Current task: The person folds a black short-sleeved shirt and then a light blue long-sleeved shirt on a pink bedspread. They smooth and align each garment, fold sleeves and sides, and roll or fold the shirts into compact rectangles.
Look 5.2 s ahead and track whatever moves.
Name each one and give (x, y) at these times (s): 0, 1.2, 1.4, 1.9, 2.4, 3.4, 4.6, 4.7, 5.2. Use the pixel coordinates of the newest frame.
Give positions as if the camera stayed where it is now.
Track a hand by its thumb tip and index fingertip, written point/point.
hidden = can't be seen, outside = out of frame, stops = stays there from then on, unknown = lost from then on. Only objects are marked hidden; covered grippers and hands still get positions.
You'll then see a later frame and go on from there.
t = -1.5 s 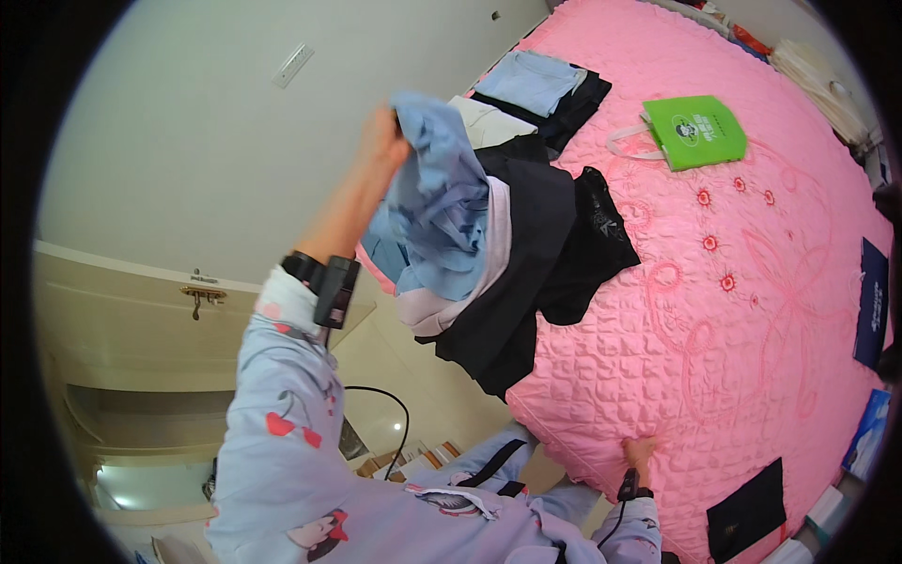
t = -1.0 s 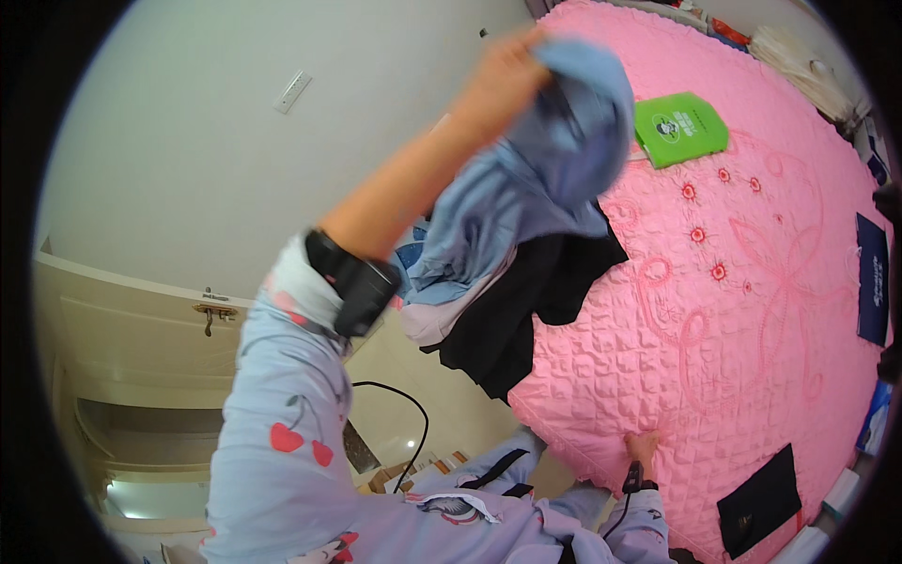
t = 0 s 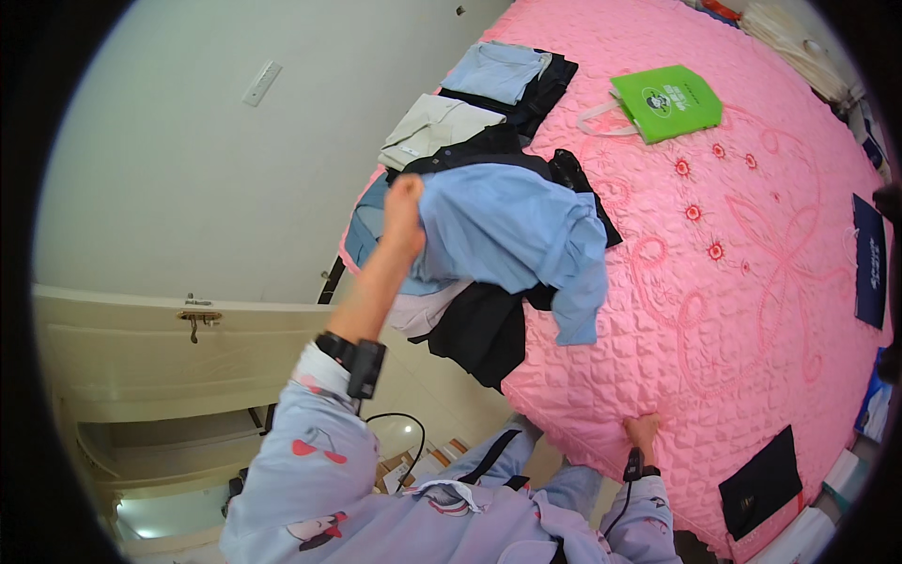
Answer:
light blue hooded jacket: (514, 233) (685, 298) (685, 298) (685, 298) (678, 299) (672, 322) (652, 389) (653, 392) (651, 399)
pale lilac shirt: (420, 309) (451, 243) (354, 218) (409, 106) (490, 183) stops
left hand: (425, 180)/(428, 179) (402, 221)/(406, 221) (258, 152)/(258, 149) (433, 154)/(435, 133) (587, 283)/(583, 266) (377, 307)/(382, 305) (633, 346)/(634, 339) (643, 326)/(643, 318) (653, 290)/(660, 250)
right hand: (628, 419)/(647, 416) (629, 419)/(649, 414) (630, 419)/(645, 416) (627, 418)/(646, 417) (620, 422)/(645, 417) (684, 423)/(687, 403) (692, 452)/(687, 438) (693, 461)/(688, 443) (654, 520)/(651, 502)

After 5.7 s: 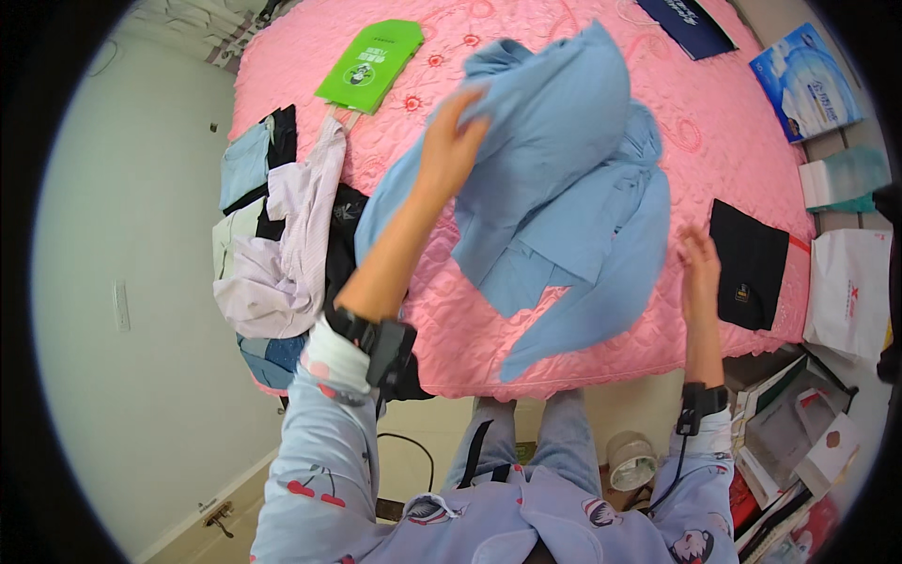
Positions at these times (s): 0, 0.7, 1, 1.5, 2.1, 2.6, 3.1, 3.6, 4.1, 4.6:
light blue hooded jacket: (550, 183) (551, 169) (548, 181) (547, 191) (506, 273) (504, 265) stops
left hand: (483, 126)/(480, 96) (535, 249)/(531, 233) (567, 298)/(566, 263) (466, 272)/(478, 252) (345, 366)/(344, 363) (447, 360)/(443, 341) (475, 349)/(449, 321) unknown
right hand: (690, 239)/(688, 225) (553, 267)/(568, 231) (607, 264)/(606, 250) (655, 296)/(658, 280) (496, 457)/(486, 450) (512, 332)/(507, 324) (477, 311)/(478, 305) (524, 250)/(522, 245) (561, 176)/(563, 169) (551, 183)/(557, 176)

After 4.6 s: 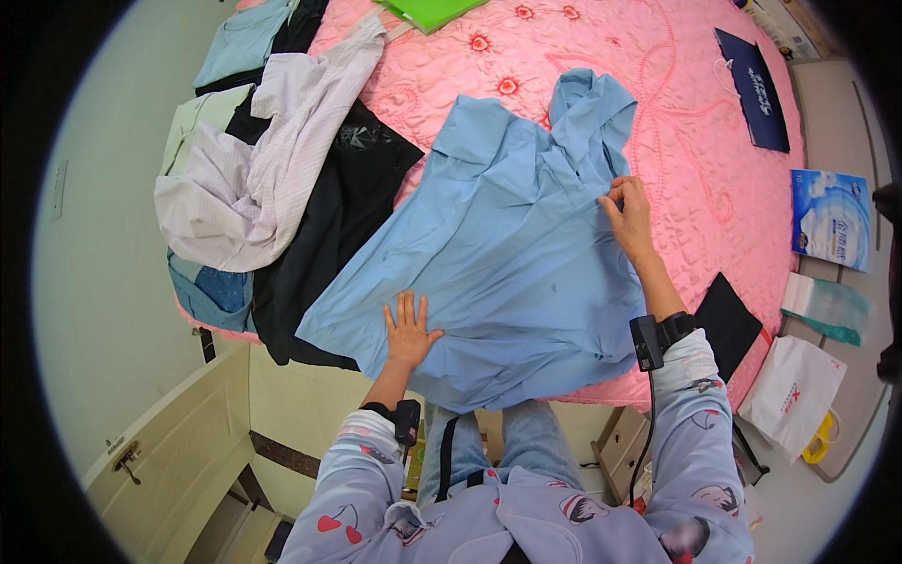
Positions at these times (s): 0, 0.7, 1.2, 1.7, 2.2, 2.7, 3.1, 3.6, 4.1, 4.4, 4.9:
light blue hooded jacket: (500, 254) (498, 252) (496, 252) (494, 253) (502, 258) (508, 262) (577, 212) (553, 195) (561, 197) stops
right hand: (603, 201)/(614, 197) (612, 194)/(618, 192) (589, 197)/(598, 202) (614, 209)/(622, 197) (646, 299)/(649, 296) (655, 316)/(651, 307) (771, 263)/(773, 250) (616, 359)/(627, 342) (604, 347)/(622, 334) stops

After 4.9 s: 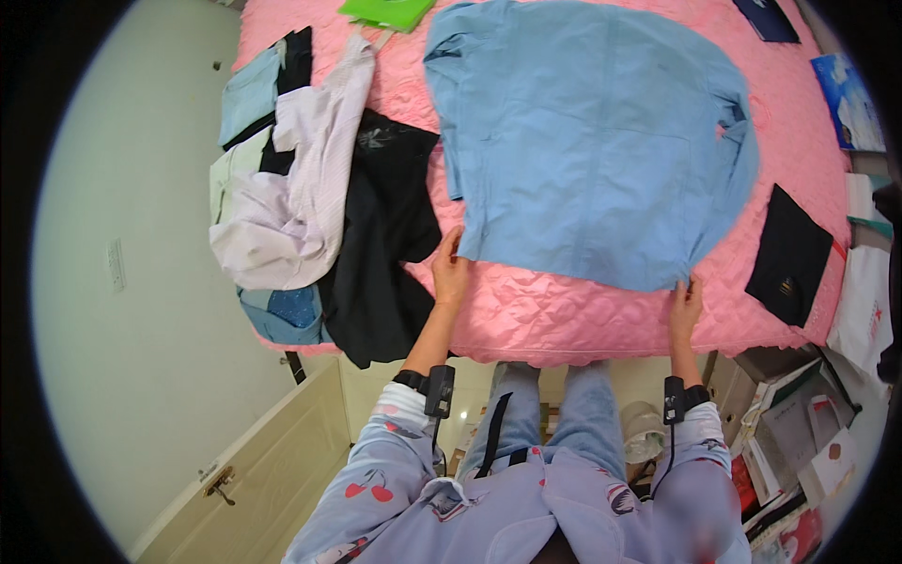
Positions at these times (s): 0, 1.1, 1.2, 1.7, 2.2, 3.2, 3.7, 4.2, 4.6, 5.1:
light blue hooded jacket: (595, 141) (587, 151) (594, 155) (595, 152) (588, 152) (581, 158) stops
left hand: (466, 247)/(457, 226) (428, 250)/(427, 246) (430, 260)/(429, 254) (436, 271)/(435, 256) (423, 269)/(423, 263) (654, 311)/(674, 283) (645, 319)/(669, 285) (646, 319)/(668, 283) (646, 318)/(668, 283) (490, 276)/(481, 259)
right hand: (676, 284)/(686, 271) (693, 303)/(697, 293) (702, 311)/(706, 301) (682, 308)/(691, 301) (683, 317)/(690, 303) (667, 218)/(679, 225) (678, 215)/(684, 215) (683, 206)/(687, 205) (684, 207)/(684, 202) (686, 306)/(685, 307)

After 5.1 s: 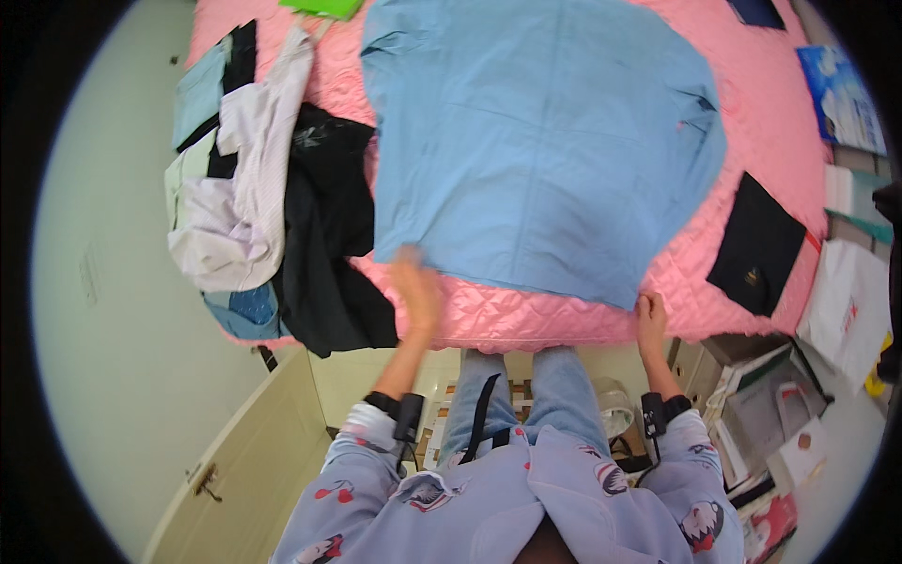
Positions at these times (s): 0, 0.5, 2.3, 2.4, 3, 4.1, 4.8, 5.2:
light blue hooded jacket: (536, 141) (536, 137) (533, 148) (534, 147) (534, 149) (535, 148) (576, 281) hidden
left hand: (435, 266)/(425, 250) (389, 226)/(386, 233) (479, 278)/(484, 265) (483, 277)/(488, 265) (486, 277)/(492, 272) (415, 258)/(419, 247) (215, 250)/(210, 246) unknown
right hand: (642, 294)/(641, 294) (633, 283)/(631, 291) (562, 299)/(567, 286) (553, 296)/(557, 283) (530, 286)/(530, 274) (602, 293)/(601, 282) (764, 400)/(771, 404) unknown

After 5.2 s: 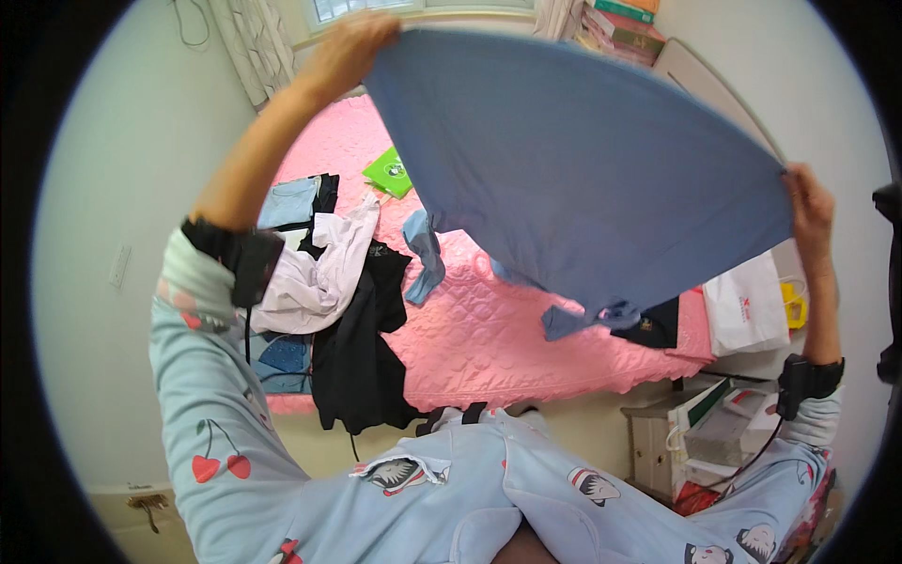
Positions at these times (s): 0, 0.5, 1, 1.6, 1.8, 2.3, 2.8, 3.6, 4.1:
light blue hooded jacket: (578, 169) (694, 257) (728, 281) (677, 233) (671, 207) (540, 210) (499, 141) (594, 272) (546, 273)
left hand: (384, 37)/(389, 30) outside (596, 21)/(593, 9) outside outside (220, 51)/(226, 47) outside (599, 186)/(600, 185) (629, 237)/(634, 228)
right hand: (788, 176)/(784, 164) (862, 258)/(858, 268) (887, 250)/(883, 252) (839, 234)/(835, 244) (851, 195)/(843, 197) (777, 186)/(745, 184) (697, 175)/(672, 165) (636, 325)/(637, 325) (654, 338)/(656, 336)

